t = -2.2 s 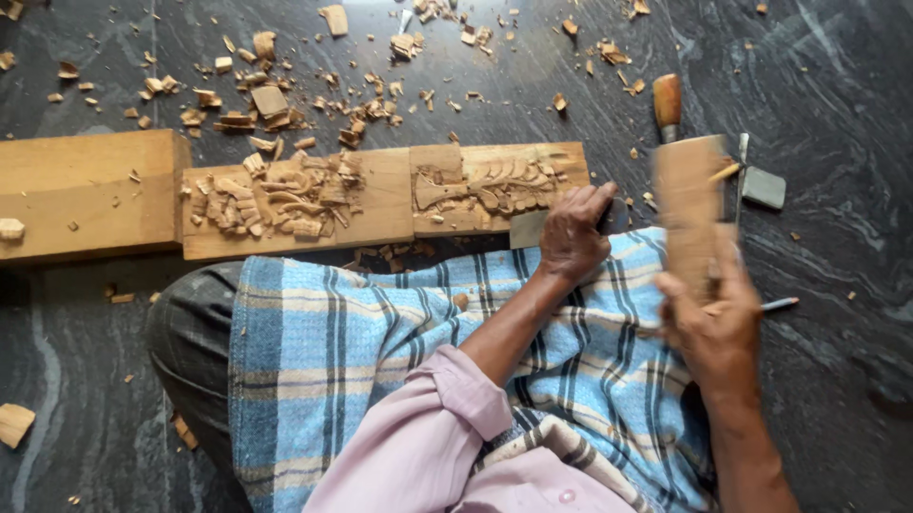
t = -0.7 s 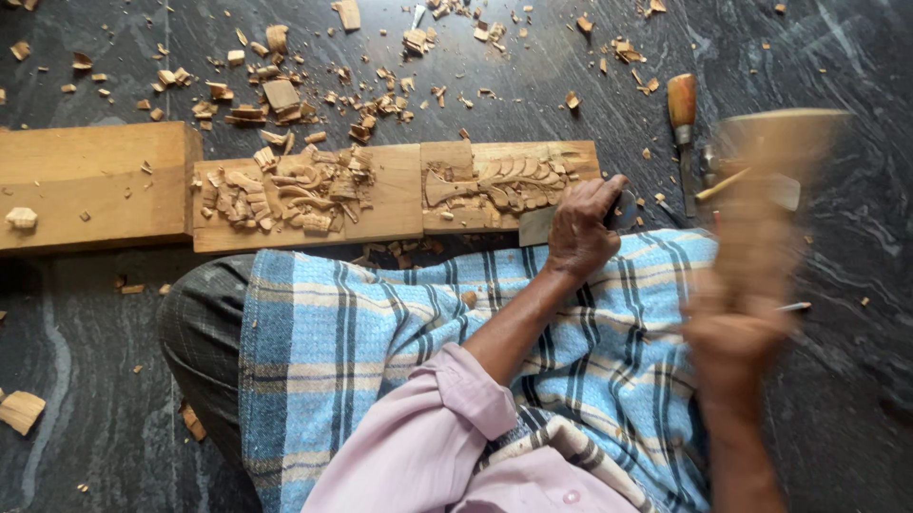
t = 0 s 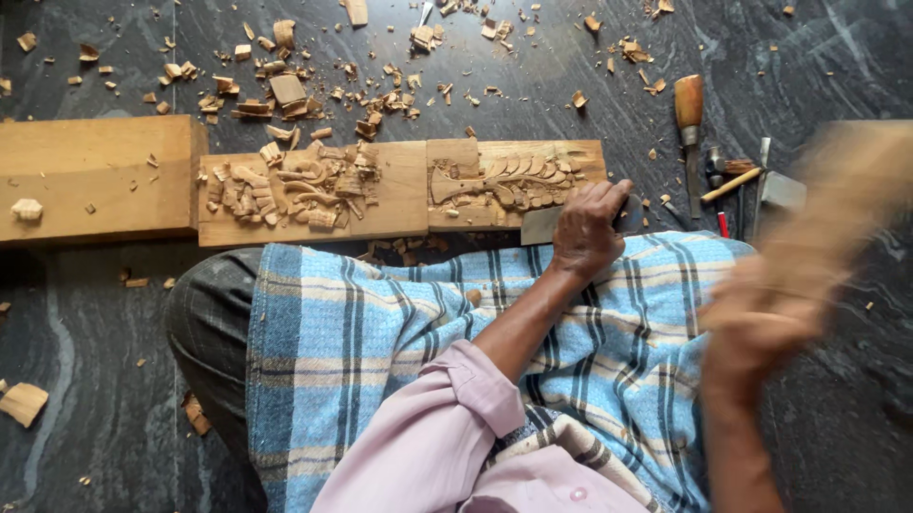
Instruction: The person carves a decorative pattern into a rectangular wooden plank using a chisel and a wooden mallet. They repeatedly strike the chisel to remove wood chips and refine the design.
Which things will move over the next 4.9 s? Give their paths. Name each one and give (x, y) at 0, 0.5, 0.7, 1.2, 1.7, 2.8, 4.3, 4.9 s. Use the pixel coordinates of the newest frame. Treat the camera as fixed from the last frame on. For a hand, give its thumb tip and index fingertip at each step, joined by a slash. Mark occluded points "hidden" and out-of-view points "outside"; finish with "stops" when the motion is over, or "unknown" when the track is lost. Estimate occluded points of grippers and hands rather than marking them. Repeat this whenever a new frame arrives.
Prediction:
wooden block mallet: (820, 228) (671, 216) (818, 224) (662, 223) (783, 261) (832, 230) (875, 262) (672, 212)
flat metal chisel blade: (578, 221) (570, 214) (572, 217) (553, 208) (591, 231) (576, 217) (572, 213) (564, 210)
left hand: (617, 215)/(629, 184) (617, 208)/(627, 180) (609, 214)/(624, 179) (599, 183)/(602, 146) (635, 230)/(646, 195) (613, 215)/(626, 175) (599, 201)/(591, 187) (584, 203)/(589, 184)
right hand: (735, 258)/(804, 229) (674, 271)/(742, 218) (693, 269)/(773, 219) (657, 277)/(719, 225) (708, 298)/(774, 263) (731, 268)/(810, 233) (818, 248)/(833, 243) (662, 266)/(708, 222)

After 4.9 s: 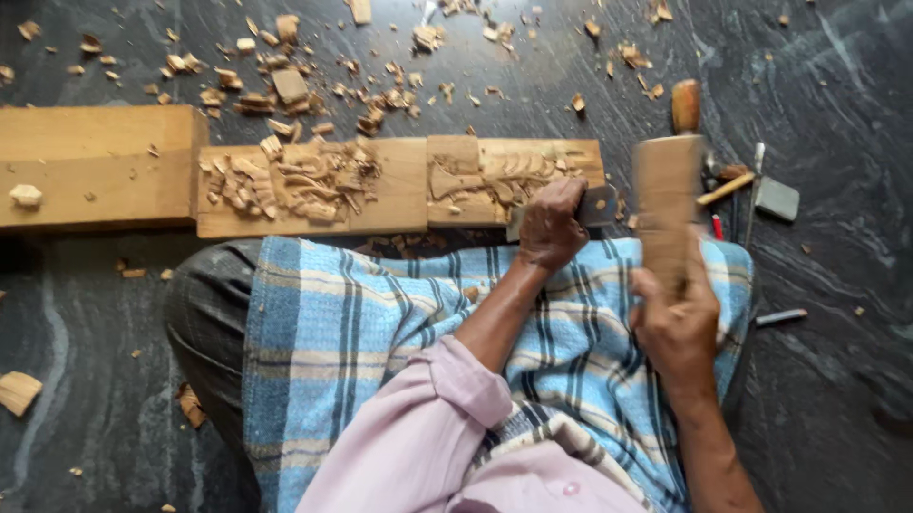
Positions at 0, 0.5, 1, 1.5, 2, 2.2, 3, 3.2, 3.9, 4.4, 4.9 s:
wooden block mallet: (669, 217) (708, 229) (668, 230) (667, 229) (575, 190) (622, 133) (689, 196) (679, 194) (682, 192) (555, 178) (818, 229)
flat metal chisel blade: (562, 214) (542, 182) (483, 173) (496, 182) (514, 209) (514, 190) (490, 184) (498, 192) (514, 202) (508, 203) (582, 186)
left hand: (582, 207)/(587, 189) (555, 162)/(563, 157) (501, 166)/(517, 156) (513, 174)/(529, 172) (526, 184)/(536, 184) (521, 191)/(531, 187) (482, 142)/(498, 148) (495, 153)/(511, 161) (515, 181)/(529, 181) (519, 189)/(524, 185) (589, 170)/(594, 181)
right hand: (659, 270)/(704, 227) (657, 279)/(727, 234) (639, 281)/(701, 232) (631, 285)/(705, 232) (624, 210)/(642, 186) (619, 218)/(656, 186) (638, 257)/(677, 246) (634, 260)/(674, 244) (646, 249)/(688, 231) (613, 188)/(629, 184) (719, 266)/(750, 266)

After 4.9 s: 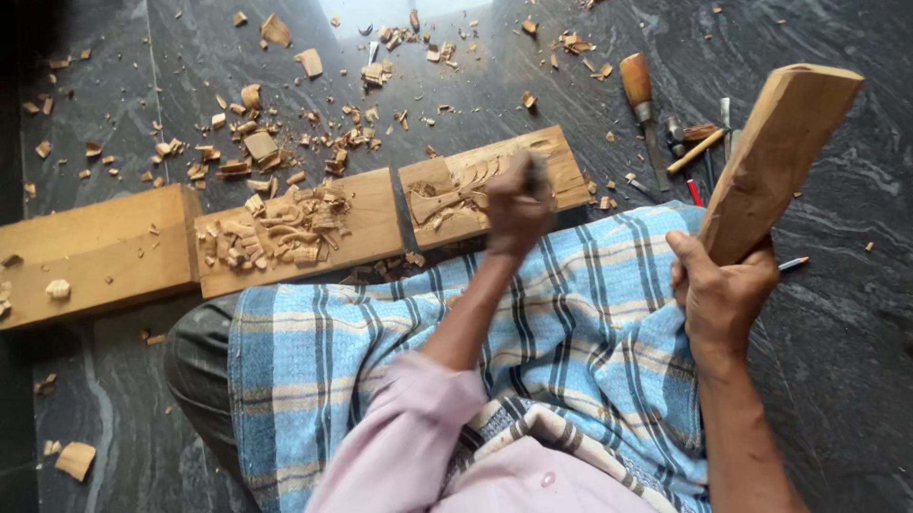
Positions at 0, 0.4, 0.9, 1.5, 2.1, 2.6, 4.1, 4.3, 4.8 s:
wooden block mallet: (763, 178) (742, 172) (712, 190) (638, 204) (771, 207) (769, 204) (798, 165) (643, 175) (872, 289)
flat metal chisel blade: (529, 180) (559, 206) (546, 211) (525, 202) (572, 216) (566, 206) (554, 204) (558, 202) (565, 204)
left hand: (532, 163)/(541, 172) (585, 188)/(579, 190) (570, 203)/(561, 195) (555, 187)/(546, 165) (605, 214)/(597, 196) (598, 197)/(590, 189) (586, 192)/(574, 190) (590, 186)/(578, 185) (599, 196)/(592, 191)
right hand: (671, 234)/(706, 229) (661, 235)/(697, 224) (653, 244)/(705, 200) (616, 252)/(647, 209) (701, 260)/(730, 248) (702, 252)/(729, 248) (717, 199)/(782, 163) (647, 231)/(704, 173) (857, 278)/(844, 279)

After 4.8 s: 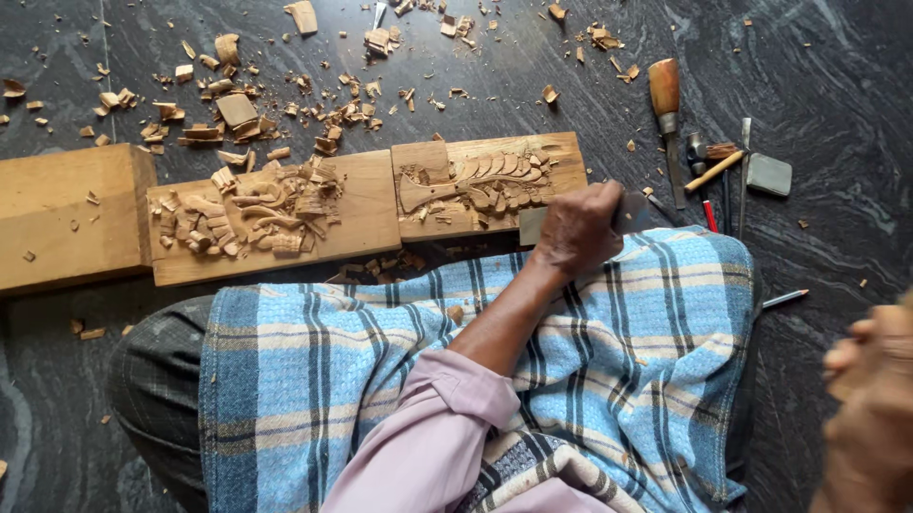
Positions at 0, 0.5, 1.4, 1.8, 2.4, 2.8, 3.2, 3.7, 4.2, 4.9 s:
wooden block mallet: (887, 342) (718, 204) (845, 237) (828, 200) (822, 196) (663, 210) (711, 199) (659, 220) (804, 225) (814, 237)
flat metal chisel blade: (581, 219) (578, 216) (579, 215) (570, 214) (578, 215) (570, 213) (566, 214) (561, 214) (621, 242) (590, 216)
left hand: (617, 215)/(613, 210) (619, 208)/(604, 203) (611, 210)/(601, 201) (609, 205)/(599, 203) (620, 199)/(608, 204) (614, 198)/(600, 197) (615, 194)/(597, 195) (605, 192)/(587, 196) (661, 236)/(647, 233) (631, 212)/(622, 199)
right hand: (874, 330)/(858, 328) (682, 278)/(756, 229) (681, 264)/(758, 207) (716, 247)/(796, 198) (762, 259)/(831, 223) (657, 268)/(707, 214) (684, 246)/(737, 196) (660, 263)/(697, 207) (725, 280)/(758, 267) (739, 281)/(761, 272)

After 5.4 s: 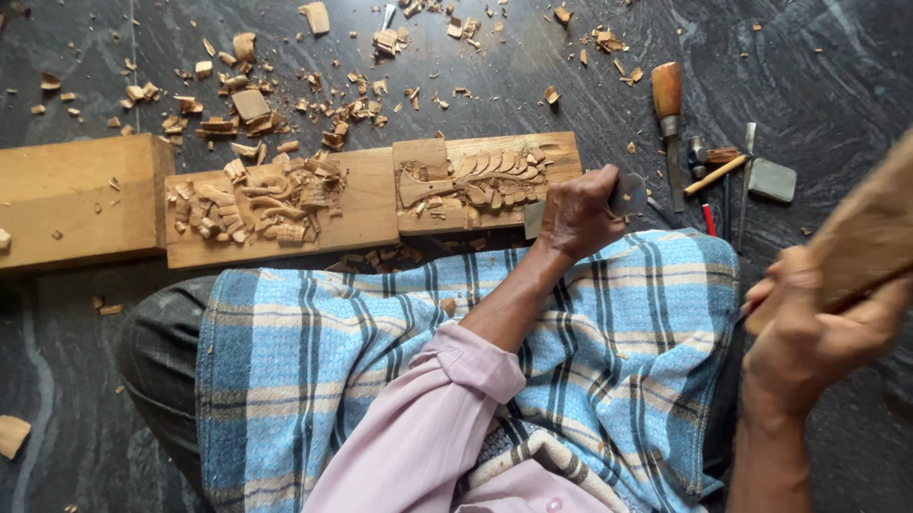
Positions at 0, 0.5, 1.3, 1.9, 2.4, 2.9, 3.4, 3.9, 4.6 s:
wooden block mallet: (853, 239) (856, 206) (687, 209) (726, 214) (726, 219) (756, 226) (841, 171) (680, 201) (709, 191)
flat metal chisel blade: (583, 208) (579, 209) (571, 207) (526, 205) (576, 197) (595, 208) (586, 206) (583, 207) (580, 210)
left hand: (625, 201)/(609, 195) (618, 204)/(606, 199) (615, 208)/(601, 196) (572, 191)/(565, 195) (604, 195)/(607, 190) (632, 206)/(625, 189) (619, 198)/(614, 192) (630, 205)/(613, 193) (618, 206)/(606, 197)
right hand: (788, 255)/(841, 241) (757, 237)/(830, 204) (679, 258)/(746, 206) (684, 263)/(736, 210) (697, 260)/(733, 221) (716, 263)/(734, 237) (746, 212)/(829, 178) (693, 251)/(737, 202) (697, 246)/(746, 188)

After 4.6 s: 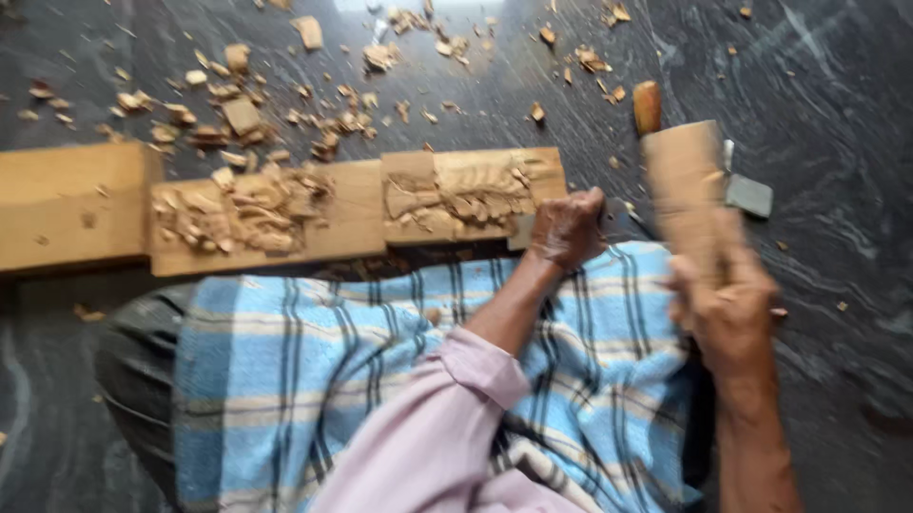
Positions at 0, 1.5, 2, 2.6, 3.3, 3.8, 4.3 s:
wooden block mallet: (690, 207) (584, 149) (593, 136) (745, 158) (746, 154) (753, 149) (733, 108)
flat metal chisel blade: (571, 224) (380, 197) (395, 179) (597, 192) (606, 181) (591, 175) (588, 163)
wooden plank with carved leaf pattern: (474, 195) (483, 190) (482, 175) (478, 164) stops
left hand: (608, 220)/(596, 211) (430, 242)/(405, 163) (441, 153)/(442, 145) (632, 194)/(628, 174) (638, 177)/(634, 163) (618, 165)/(614, 160) (615, 148)/(609, 146)
right hand: (679, 259)/(726, 204) (568, 205)/(592, 190) (576, 172)/(586, 165) (694, 194)/(702, 186) (703, 186)/(704, 180) (704, 188)/(711, 180) (679, 176)/(736, 130)

